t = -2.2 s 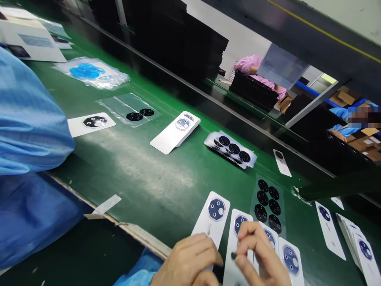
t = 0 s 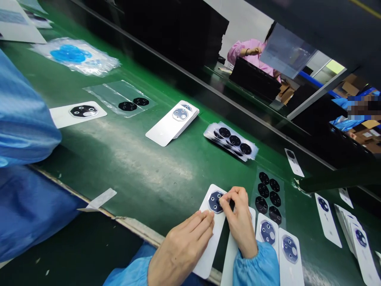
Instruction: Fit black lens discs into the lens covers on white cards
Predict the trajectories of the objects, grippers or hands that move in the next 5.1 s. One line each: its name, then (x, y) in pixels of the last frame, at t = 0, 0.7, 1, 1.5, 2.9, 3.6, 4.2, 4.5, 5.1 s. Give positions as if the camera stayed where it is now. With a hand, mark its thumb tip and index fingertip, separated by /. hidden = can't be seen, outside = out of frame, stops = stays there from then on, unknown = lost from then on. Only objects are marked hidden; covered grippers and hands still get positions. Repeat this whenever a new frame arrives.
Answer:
small dark putty blob: (219, 199) (215, 195) (222, 189) (217, 192) (243, 200) (268, 210) (273, 213) (272, 212) (266, 212)
left hand: (209, 232)/(216, 224) (208, 232)/(215, 225) (208, 231)/(216, 224) (208, 232)/(215, 225) (203, 195)/(206, 199) (228, 182)/(229, 191) (232, 183)/(232, 194) (229, 187)/(232, 195) (258, 231)/(262, 246)
right hand: (225, 199)/(222, 205) (220, 196)/(216, 202) (223, 189)/(221, 195) (223, 191)/(218, 197) (246, 195)/(245, 203) (272, 205)/(262, 208) (279, 210)/(268, 213) (277, 210)/(267, 213) (272, 210)/(260, 211)

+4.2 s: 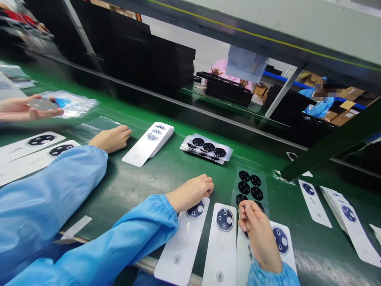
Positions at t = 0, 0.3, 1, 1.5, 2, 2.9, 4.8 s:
left hand: (207, 188)/(209, 197) (206, 191)/(208, 199) (211, 222)/(214, 235) (188, 206)/(193, 210) (188, 204)/(192, 211) (182, 216)/(192, 208) (181, 216)/(190, 207)
right hand: (247, 202)/(241, 207) (245, 202)/(241, 207) (242, 203)/(236, 208) stops

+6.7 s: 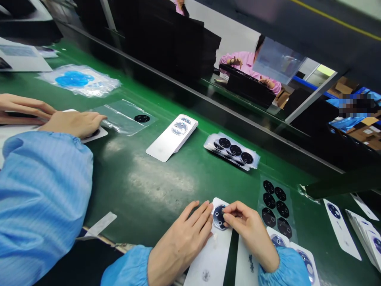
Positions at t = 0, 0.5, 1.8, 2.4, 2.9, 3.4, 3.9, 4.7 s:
small dark putty blob: (223, 212) (217, 217) (220, 207) hidden hidden (243, 180) stops
left hand: (212, 229)/(215, 217) (210, 229)/(215, 215) (206, 228)/(215, 217) (208, 227)/(216, 218) (213, 226)/(217, 216) (215, 229)/(216, 218) (289, 285)/(288, 261) outside
right hand: (225, 214)/(225, 217) (222, 217)/(219, 224) (225, 204)/(223, 212) (245, 187)/(244, 194) (251, 191)/(235, 182) (313, 218)/(301, 205) (308, 250)/(308, 254) (312, 260)/(312, 268)

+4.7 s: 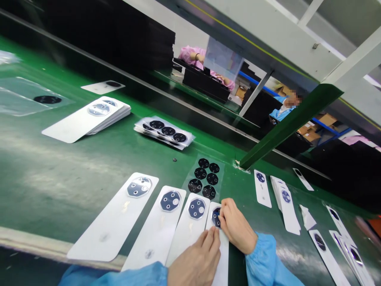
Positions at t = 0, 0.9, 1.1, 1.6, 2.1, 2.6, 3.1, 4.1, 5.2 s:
blue protective film: (197, 208) (197, 208) (197, 208) (197, 208) (197, 208) (197, 208) (197, 210) (195, 220) hidden
left hand: (217, 258)/(218, 243) (202, 258)/(203, 240) (200, 258)/(204, 241) (200, 262)/(202, 241) (198, 258)/(203, 241) (198, 256)/(203, 240) (198, 256)/(203, 242) (197, 256)/(203, 240) (156, 244)/(170, 231)
right hand: (223, 215)/(220, 221) (201, 199)/(201, 202) (201, 198)/(201, 201) (201, 203)/(199, 209) (204, 212)/(197, 207) (204, 211)/(197, 204) (202, 199)/(202, 203) (205, 214)/(207, 223) (180, 195)/(176, 196)

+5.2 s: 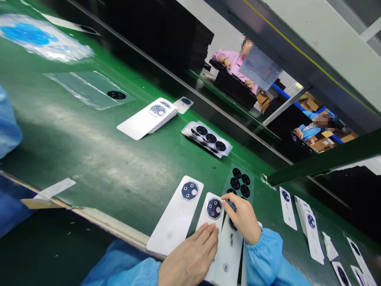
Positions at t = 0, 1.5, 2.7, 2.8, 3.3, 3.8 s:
blue protective film: (214, 208) (216, 252) hidden hidden hidden hidden
left hand: (213, 247)/(219, 236) (207, 248)/(219, 236) (180, 225)/(188, 214) stops
right hand: (224, 203)/(219, 202) (219, 255)/(215, 249) (200, 192)/(191, 187) (201, 191)/(193, 188) (194, 181)/(193, 185) (190, 203)/(188, 206)

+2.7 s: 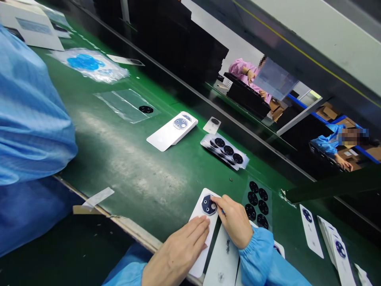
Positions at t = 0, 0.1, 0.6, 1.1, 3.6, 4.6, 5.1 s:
left hand: (206, 241)/(211, 229) (205, 241)/(211, 229) (204, 239)/(211, 230) (204, 240)/(211, 230) (261, 247)/(263, 250) (199, 209)/(211, 190) (212, 216)/(221, 191)
right hand: (220, 206)/(211, 199) (221, 204)/(213, 200) (214, 193)/(213, 198) (211, 217)/(210, 221) (270, 228)/(267, 219) (263, 230)/(266, 216) (269, 230)/(263, 213)

